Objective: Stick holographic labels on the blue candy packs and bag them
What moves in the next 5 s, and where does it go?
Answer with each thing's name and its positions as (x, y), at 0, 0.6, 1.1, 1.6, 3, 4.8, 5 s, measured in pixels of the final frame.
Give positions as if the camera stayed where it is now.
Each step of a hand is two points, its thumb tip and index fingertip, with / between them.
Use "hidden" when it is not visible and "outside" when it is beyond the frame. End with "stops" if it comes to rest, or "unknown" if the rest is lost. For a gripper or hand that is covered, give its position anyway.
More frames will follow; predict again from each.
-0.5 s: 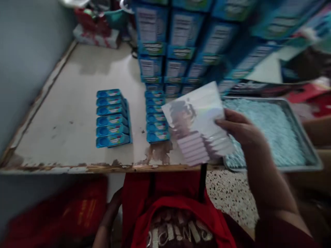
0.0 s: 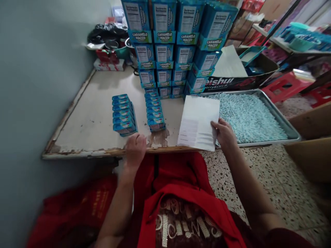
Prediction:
holographic label sheet: (199, 123) (190, 120) (184, 128) (184, 116) (152, 145) (110, 107) (110, 107)
tray of blue candy packs: (154, 112) (154, 110) (161, 126) (158, 116) stops
left hand: (143, 138)/(140, 136) (165, 127)/(145, 119) (163, 143)/(146, 130) (174, 125)/(166, 120) (137, 129)/(139, 128) unknown
right hand: (210, 122)/(211, 118) (203, 120)/(205, 116) (201, 125)/(201, 122) (199, 120)/(201, 116) (152, 131)/(149, 131) (162, 105)/(165, 107) (162, 106)/(165, 107)

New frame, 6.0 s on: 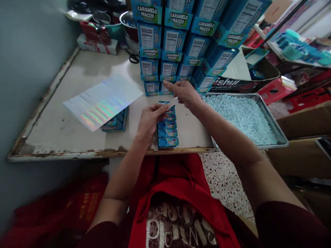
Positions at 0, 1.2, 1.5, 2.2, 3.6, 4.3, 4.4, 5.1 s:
holographic label sheet: (102, 102) (102, 102) (102, 102) (108, 100) (103, 111) (98, 105) stops
holographic label strip: (172, 103) (163, 111) stops
holographic label strip: hidden hidden hidden hidden hidden (142, 113) (146, 115) (159, 135)
left hand: (171, 103)/(166, 107) (161, 113)/(153, 115) (154, 112)/(150, 112) (103, 92)/(93, 85) (105, 89)/(105, 84) (127, 104)/(133, 107) (140, 115)/(142, 117) (153, 133)/(149, 136)
right hand: (159, 79)/(169, 90) (167, 111)/(173, 104) (175, 107)/(168, 105) (139, 89)/(130, 84) (115, 93)/(108, 90) (147, 101)/(155, 102) (152, 106)/(160, 107) (175, 156)/(167, 133)

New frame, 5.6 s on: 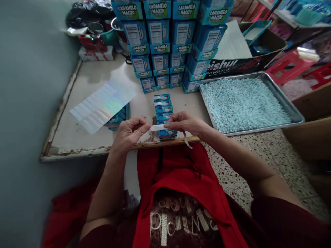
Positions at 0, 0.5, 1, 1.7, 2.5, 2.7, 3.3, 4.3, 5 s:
holographic label sheet: (102, 105) (102, 105) (102, 105) (102, 105) (102, 105) (102, 105) (102, 105) (111, 103) (107, 108)
holographic label strip: (158, 127) (159, 110) stops
holographic label strip: (187, 141) (178, 120) (177, 117) (178, 103) (158, 115) (159, 115) (160, 117) stops
left hand: (152, 125)/(148, 130) (152, 109)/(149, 115) (153, 108)/(150, 114) (153, 111)/(148, 111) (153, 118)/(152, 120) (153, 115)/(152, 120) (155, 116)/(153, 121) (107, 87)/(102, 86) (104, 83)/(103, 83)
right hand: (162, 127)/(171, 129) (165, 109)/(169, 111) (164, 108)/(168, 111) (162, 79)/(173, 91) (163, 111)/(171, 108) (164, 112)/(172, 108) (166, 115)/(169, 109) (147, 90)/(146, 89) (114, 85)/(109, 82)

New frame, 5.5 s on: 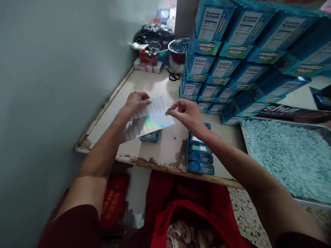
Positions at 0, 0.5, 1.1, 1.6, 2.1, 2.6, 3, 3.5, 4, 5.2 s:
holographic label sheet: (147, 118) (116, 124) stops
holographic label strip: hidden (203, 151) (204, 158) (200, 156) (200, 163) (198, 158) stops
holographic label strip: hidden hidden hidden (230, 179) hidden hidden hidden hidden (224, 180) (202, 163)
left hand: (151, 103)/(149, 100) (204, 165)/(187, 139) (194, 153)/(190, 153) (193, 158)/(186, 156) (200, 165)/(191, 161) (198, 161)/(188, 157) (195, 160)/(188, 157) (195, 157)/(184, 154) (225, 201)/(208, 173) (198, 167)/(189, 166)
right hand: (167, 111)/(169, 113) (205, 138)/(204, 139) (202, 149)/(203, 148) (208, 155)/(205, 149) (205, 161)/(208, 164) (202, 156)/(207, 162) (202, 156)/(207, 162) (201, 156)/(214, 159) (227, 142)/(226, 157) (223, 159)/(207, 161)

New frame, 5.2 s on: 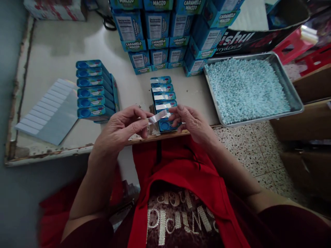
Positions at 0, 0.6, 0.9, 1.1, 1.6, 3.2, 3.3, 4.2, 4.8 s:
holographic label sheet: (50, 112) (50, 112) (50, 112) (50, 112) (50, 112) (50, 112) (50, 112) (50, 112) (64, 111)
tray of blue candy packs: (165, 103) (165, 103) (165, 103) (165, 103) (165, 103) (132, 97) (132, 98) (42, 35) (42, 35)
tray of blue candy packs: (97, 91) (97, 91) (97, 91) (97, 91) (97, 91) (94, 112) (91, 113) (116, 108) (151, 109)
holographic label strip: (159, 116) (162, 125) (161, 127) (163, 126) (166, 125) hidden hidden hidden hidden
left hand: (153, 121)/(146, 125) (156, 127)/(150, 131) (158, 128)/(151, 131) (158, 127)/(151, 130) (164, 121)/(155, 124) (118, 130)/(78, 129) (118, 129)/(84, 130) (141, 128)/(113, 124) (50, 107)/(22, 103)
right hand: (176, 103)/(169, 115) (168, 118)/(173, 123) (173, 123)/(175, 126) (173, 123)/(175, 126) (172, 121)/(181, 115) (139, 122)/(156, 86) (139, 122)/(152, 93) (105, 64)/(110, 74) (134, 77)/(135, 70)

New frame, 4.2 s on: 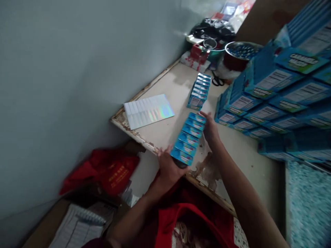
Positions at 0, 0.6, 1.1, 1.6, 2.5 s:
holographic label sheet: (148, 111) (151, 111) (153, 104) (162, 119) (172, 111)
tray of blue candy packs: (189, 139) (218, 165) stops
left hand: (189, 164)/(174, 145) (151, 107)/(143, 97) (152, 105)/(150, 104) (164, 117)/(162, 113) (148, 114)/(137, 110)
right hand: (206, 111)/(198, 112) (230, 141)/(232, 134) (204, 129)/(203, 118) (193, 111)/(195, 110) (197, 106)/(201, 106)

